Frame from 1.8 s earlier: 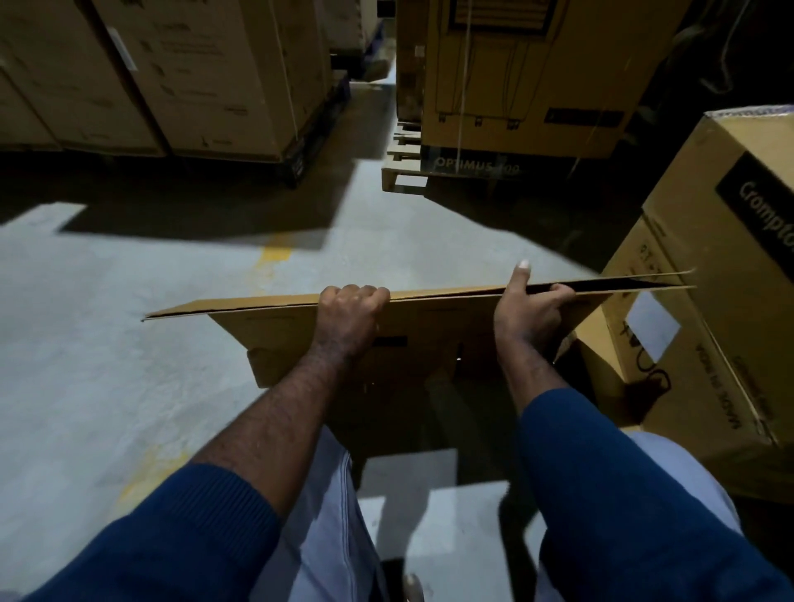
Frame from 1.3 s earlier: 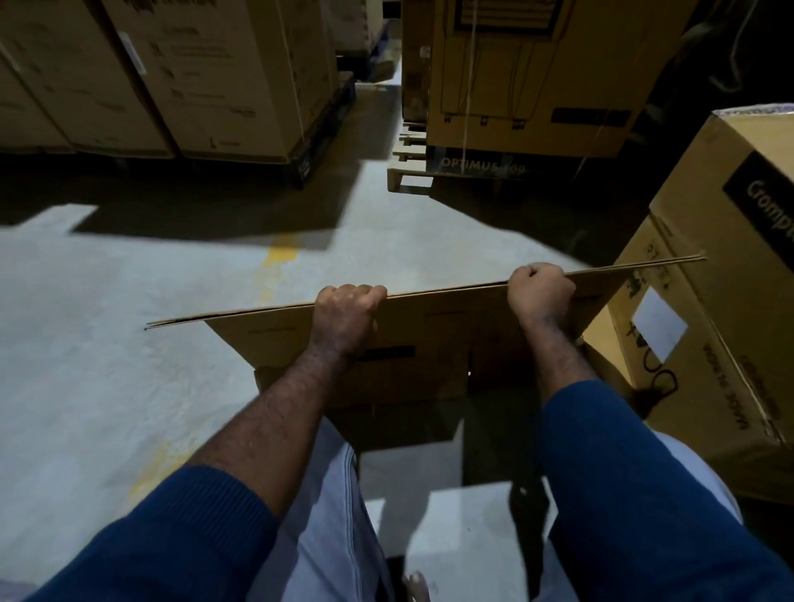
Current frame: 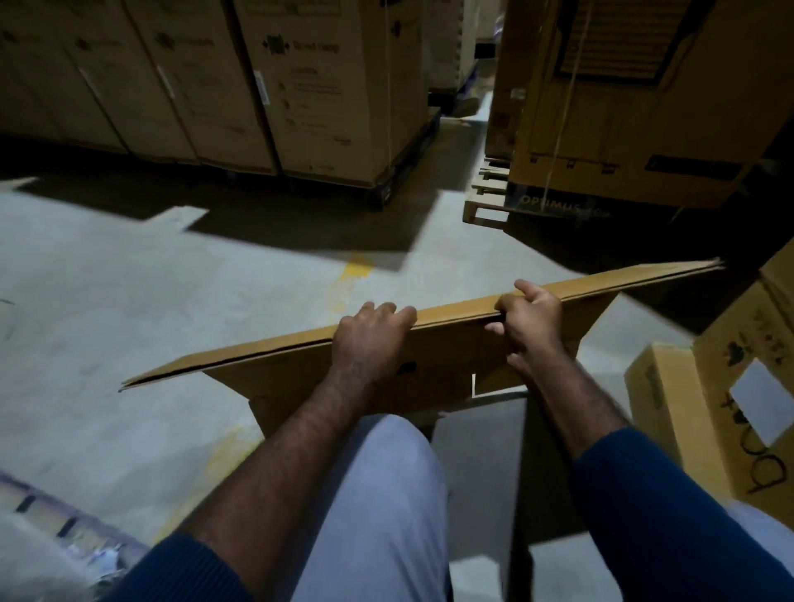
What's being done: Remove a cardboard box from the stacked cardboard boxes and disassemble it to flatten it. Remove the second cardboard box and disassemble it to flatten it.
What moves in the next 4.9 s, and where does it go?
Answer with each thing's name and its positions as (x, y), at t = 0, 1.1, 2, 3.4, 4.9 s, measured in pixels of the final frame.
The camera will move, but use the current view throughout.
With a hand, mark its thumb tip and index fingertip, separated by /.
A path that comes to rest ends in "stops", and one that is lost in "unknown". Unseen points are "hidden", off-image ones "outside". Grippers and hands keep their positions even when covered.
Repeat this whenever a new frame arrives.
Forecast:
flattened Crompton cardboard box: (432, 357) (162, 289) (226, 364) (525, 409) (525, 409)
taped Crompton cardboard box: (783, 273) (783, 273) (783, 273) (783, 273) outside
left hand: (393, 332)/(409, 309) (176, 302)/(168, 273) (289, 405)/(285, 383) (567, 383)/(564, 390) outside
right hand: (502, 303)/(520, 281) (236, 253)/(252, 229) (299, 392)/(292, 372) (581, 410)/(568, 402) outside

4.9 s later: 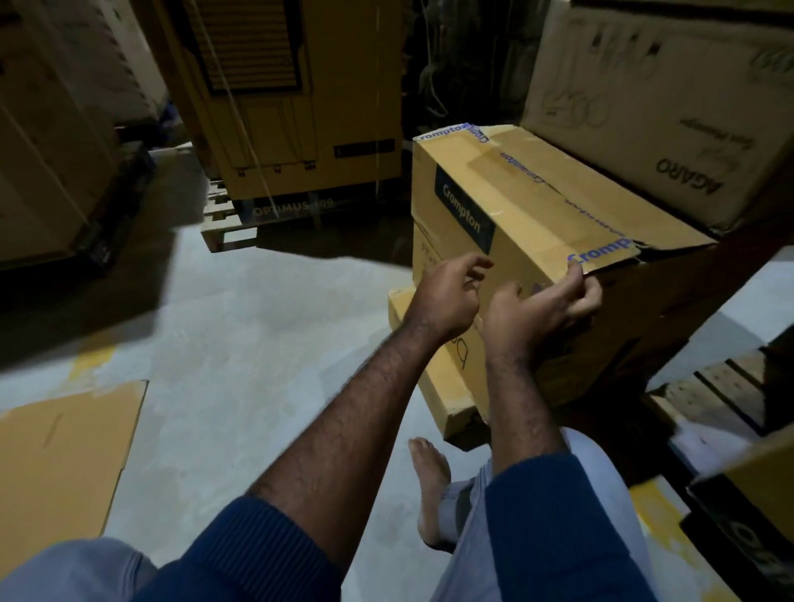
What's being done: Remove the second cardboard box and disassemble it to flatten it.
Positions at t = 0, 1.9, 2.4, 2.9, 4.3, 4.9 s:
taped Crompton cardboard box: (533, 242) hidden (481, 234) (465, 237) (254, 367) (266, 388)

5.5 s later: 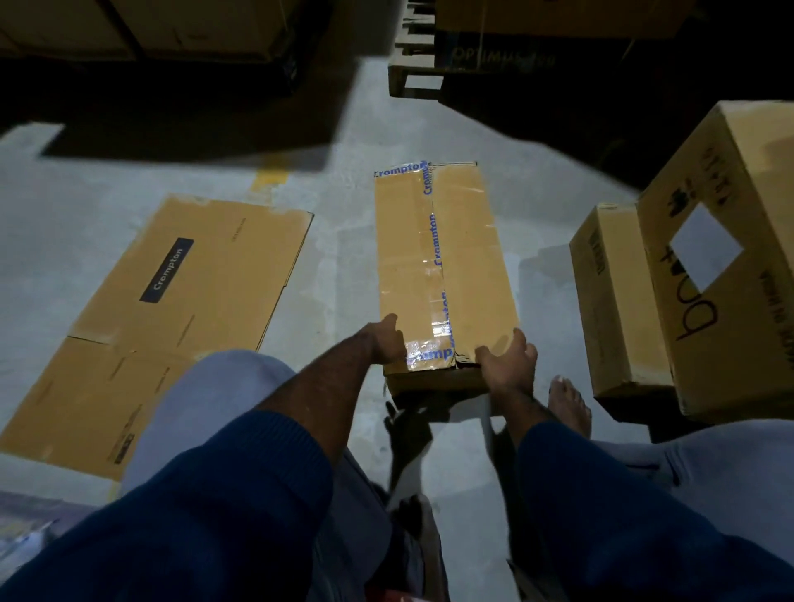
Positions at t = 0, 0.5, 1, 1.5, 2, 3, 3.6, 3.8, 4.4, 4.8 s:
taped Crompton cardboard box: (444, 276) (451, 288) (481, 319) (484, 331) (482, 339) (472, 332) (465, 326) (475, 321) (484, 316) (483, 316)
left hand: (401, 346)/(388, 314) (425, 373)/(399, 318) (444, 402)/(408, 351) (432, 396)/(395, 359) (407, 336)/(406, 347) (407, 289)/(379, 281) (412, 384)/(388, 391) (419, 374)/(395, 380) (418, 363)/(413, 364) (418, 349)/(410, 354)
right hand: (479, 346)/(516, 330) (501, 366)/(523, 365) unknown

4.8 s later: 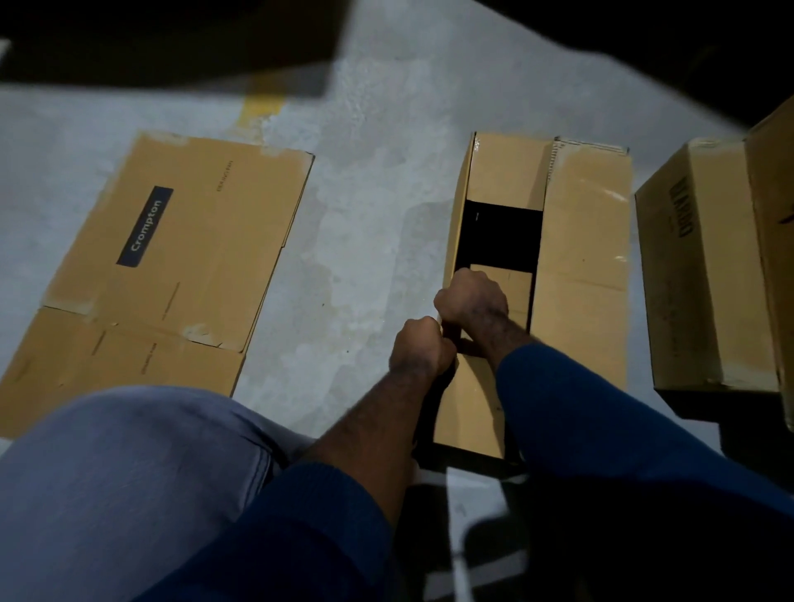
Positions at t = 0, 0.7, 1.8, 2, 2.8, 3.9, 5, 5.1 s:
taped Crompton cardboard box: (531, 295) (529, 310) (529, 315) (528, 315) (533, 315) stops
left hand: (447, 339)/(437, 345) (456, 244)/(446, 245) (461, 226)/(455, 223) (456, 230)/(453, 228) (489, 451)/(481, 411) (497, 432)/(490, 427) (547, 427)/(536, 403) (543, 422)/(532, 402)
right hand: (448, 292)/(458, 299) (451, 217)/(468, 232) (462, 189)/(473, 194) (465, 189)/(473, 196) (483, 413)/(498, 387) (530, 450)/(564, 406) (606, 391)/(620, 396) (608, 387)/(623, 395)

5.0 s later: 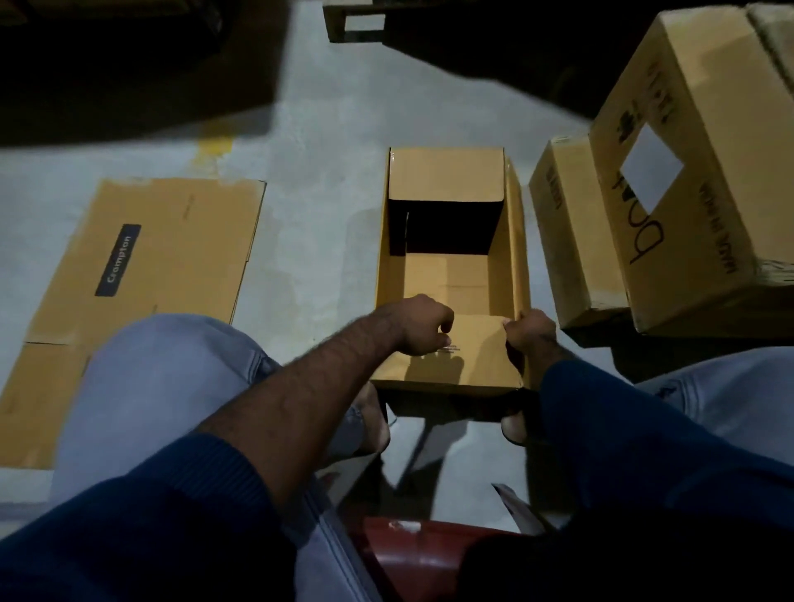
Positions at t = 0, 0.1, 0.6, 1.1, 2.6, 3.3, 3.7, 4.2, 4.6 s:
taped Crompton cardboard box: (450, 276) (450, 273) (445, 270) (450, 271) (447, 270) (444, 285) (444, 289) (445, 294) (445, 307)
left hand: (448, 338)/(444, 327) (446, 335)/(441, 327) (437, 335)/(432, 328) (425, 330)/(418, 326) (384, 274)/(375, 280) (392, 322)/(372, 329) (390, 311)/(380, 318) (394, 375)/(385, 375) (400, 416)/(405, 404)
right hand: (506, 323)/(519, 327) (507, 320)/(520, 325) (506, 310)/(515, 316) (503, 278)/(521, 302) (502, 215)/(512, 236) (504, 309)/(519, 324) (450, 311)/(458, 318) (438, 382)/(445, 381) (432, 420)/(430, 401)

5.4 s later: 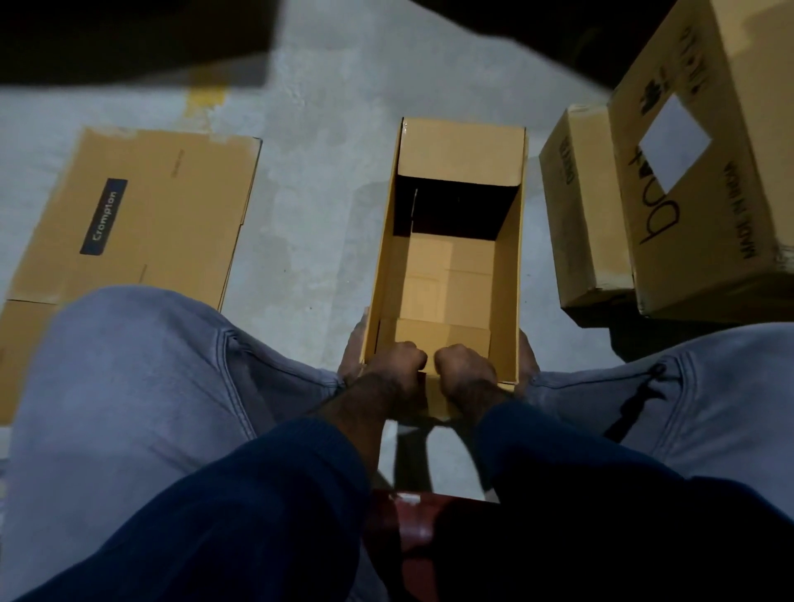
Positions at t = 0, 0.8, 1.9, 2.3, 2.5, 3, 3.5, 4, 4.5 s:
taped Crompton cardboard box: (452, 267) (451, 271) (446, 282) (432, 326) (434, 328) (438, 334) (433, 327) (436, 311) (445, 292)
left hand: (420, 374)/(419, 366) (450, 340)/(436, 322) (376, 297)/(372, 300) (363, 359)/(346, 309) unknown
right hand: (442, 376)/(441, 370) (464, 373)/(467, 360) (505, 302)/(513, 300) (493, 348)/(518, 304) unknown

